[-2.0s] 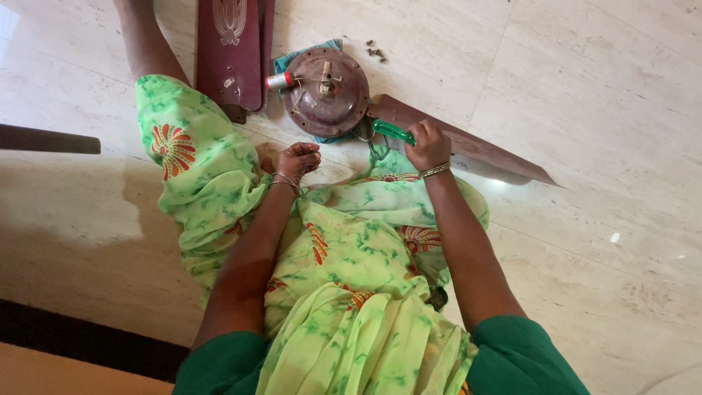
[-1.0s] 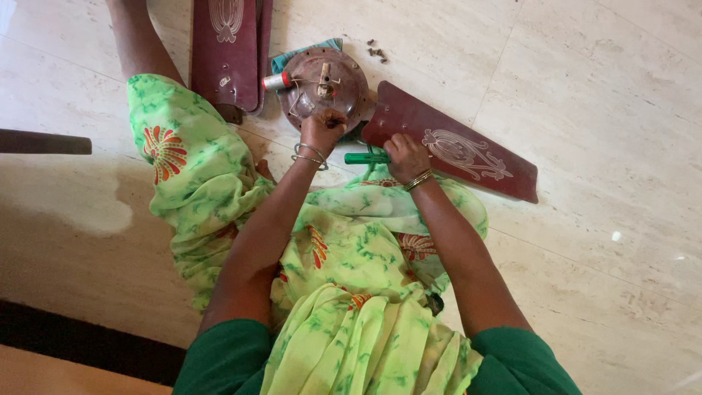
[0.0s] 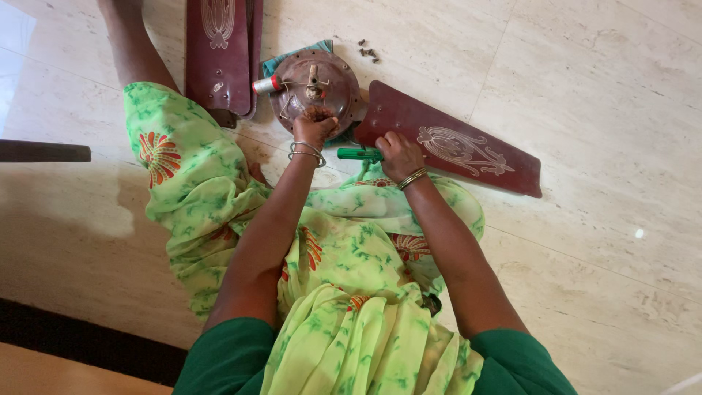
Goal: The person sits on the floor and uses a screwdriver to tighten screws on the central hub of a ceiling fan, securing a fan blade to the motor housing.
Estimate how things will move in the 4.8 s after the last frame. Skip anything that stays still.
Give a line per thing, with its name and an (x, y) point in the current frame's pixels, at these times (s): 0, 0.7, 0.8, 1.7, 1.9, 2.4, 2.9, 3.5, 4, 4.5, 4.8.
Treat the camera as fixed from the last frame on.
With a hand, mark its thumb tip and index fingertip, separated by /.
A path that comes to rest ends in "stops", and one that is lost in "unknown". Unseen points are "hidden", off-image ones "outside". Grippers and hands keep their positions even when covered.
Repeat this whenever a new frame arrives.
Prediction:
left hand: (334, 118)/(329, 113) (343, 119)/(338, 114) (345, 118)/(341, 112) (347, 118)/(344, 116) (348, 119)/(344, 116) (346, 123)/(346, 117) (350, 120)/(352, 112) stops

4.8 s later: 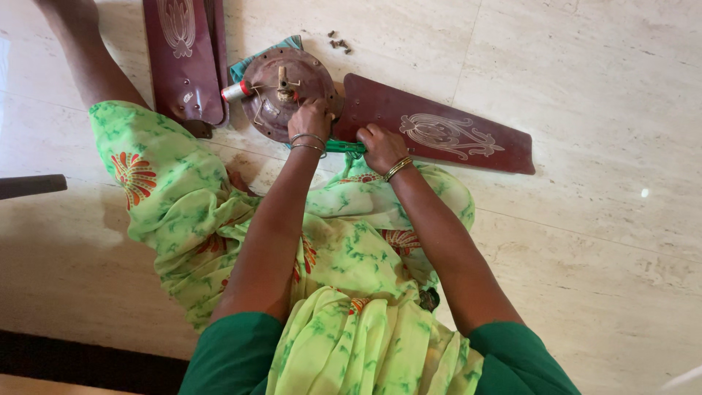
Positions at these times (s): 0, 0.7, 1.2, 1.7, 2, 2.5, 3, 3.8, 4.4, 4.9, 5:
green-handled screwdriver: (351, 147) (351, 148) (352, 148) (352, 148) (351, 149) (351, 148) (436, 122) (375, 112) (372, 104) stops
right hand: (370, 148)/(362, 139) (370, 148)/(362, 140) (370, 149)/(362, 140) (371, 149)/(363, 141) (370, 150)/(362, 141) (369, 151)/(363, 141) (446, 117)/(426, 121) (361, 113)/(369, 105) (356, 102)/(365, 97) (352, 98)/(367, 96) (350, 98)/(367, 97)

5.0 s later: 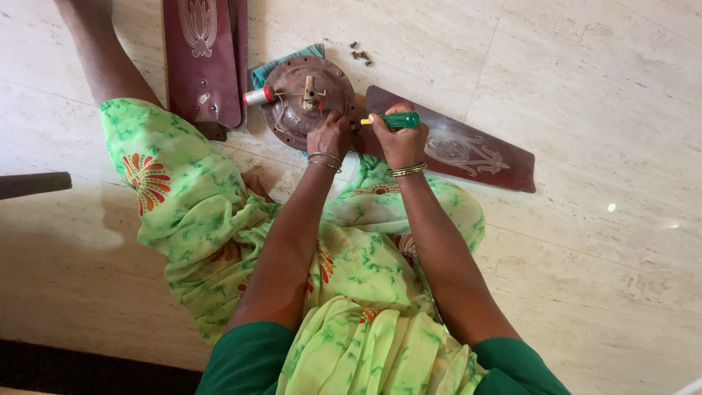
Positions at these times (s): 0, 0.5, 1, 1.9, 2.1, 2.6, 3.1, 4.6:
green-handled screwdriver: (389, 121) (385, 119) (386, 120) (376, 118) (377, 117) (377, 112) (372, 110) (363, 105)
right hand: (372, 114)/(389, 115) (365, 113)/(382, 117) (366, 116)/(385, 118) (358, 120)/(368, 112) (360, 122)/(367, 114) (355, 120)/(362, 108) (363, 113)/(368, 97) (359, 102)/(373, 84)

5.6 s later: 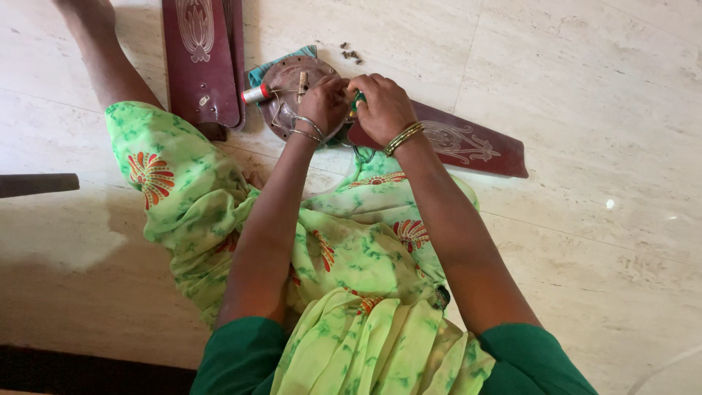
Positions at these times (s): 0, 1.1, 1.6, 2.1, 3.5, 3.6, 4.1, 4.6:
green-handled screwdriver: (355, 103) (361, 105) (386, 94) (391, 97) (396, 105) (395, 105) (395, 106) (389, 107)
left hand: (346, 99)/(348, 85) (337, 118)/(344, 111) (340, 116)/(338, 112) (335, 117)/(334, 110) (331, 118)/(330, 114) stops
right hand: (361, 102)/(354, 90) (369, 104)/(365, 90) (400, 94)/(402, 79) (405, 97)/(409, 82) (408, 105)/(412, 91) (409, 107)/(411, 92) (408, 107)/(412, 94) (401, 108)/(404, 94)

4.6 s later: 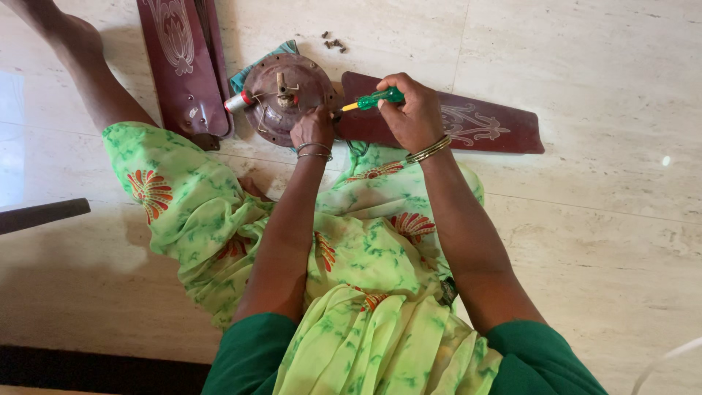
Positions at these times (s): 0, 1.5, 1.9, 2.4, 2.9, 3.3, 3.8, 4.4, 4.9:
green-handled screwdriver: (369, 101) (352, 101) (350, 102) (340, 105) (339, 106) (335, 108) (344, 108) (349, 87) (342, 95)
left hand: (330, 114)/(326, 114) (332, 115)/(330, 111) (332, 114)/(331, 111) (333, 114)/(331, 112) (327, 112)/(329, 100) (318, 86)/(324, 68) (339, 104)/(339, 65) (352, 99)/(350, 78) (352, 96)/(351, 78)
right hand: (381, 100)/(382, 85) (358, 103)/(360, 87) (355, 102)/(357, 86) (340, 107)/(342, 91) (340, 109)/(339, 95) (346, 106)/(338, 94) (356, 107)/(344, 111) (337, 93)/(352, 73) (344, 90)/(350, 74)

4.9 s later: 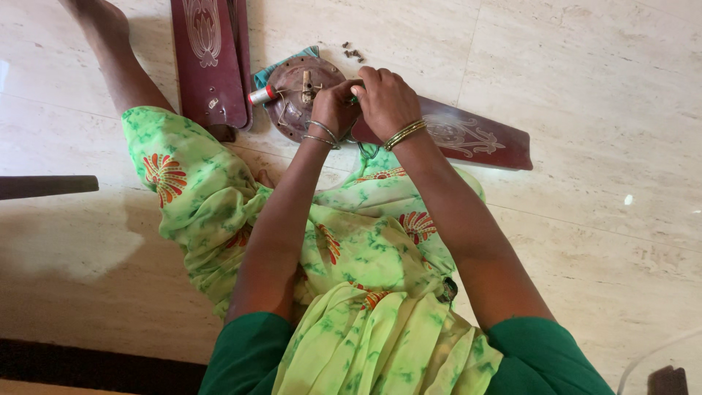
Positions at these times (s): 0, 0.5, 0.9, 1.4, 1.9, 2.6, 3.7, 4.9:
green-handled screwdriver: (354, 98) (353, 95) (351, 93) (298, 94) (276, 156) (278, 150) (283, 151) (279, 146)
left hand: (362, 100)/(362, 84) (362, 96)/(360, 84) (360, 98)/(361, 80) (313, 105)/(305, 84) (279, 161)/(277, 146) (284, 158)/(283, 141) stops
right hand: (358, 92)/(365, 78) (361, 90)/(353, 78) (355, 94)/(351, 80) (397, 77)/(397, 65) (354, 66)/(348, 67) (355, 56)/(355, 48) (362, 72)/(362, 65) (353, 74)/(349, 69)

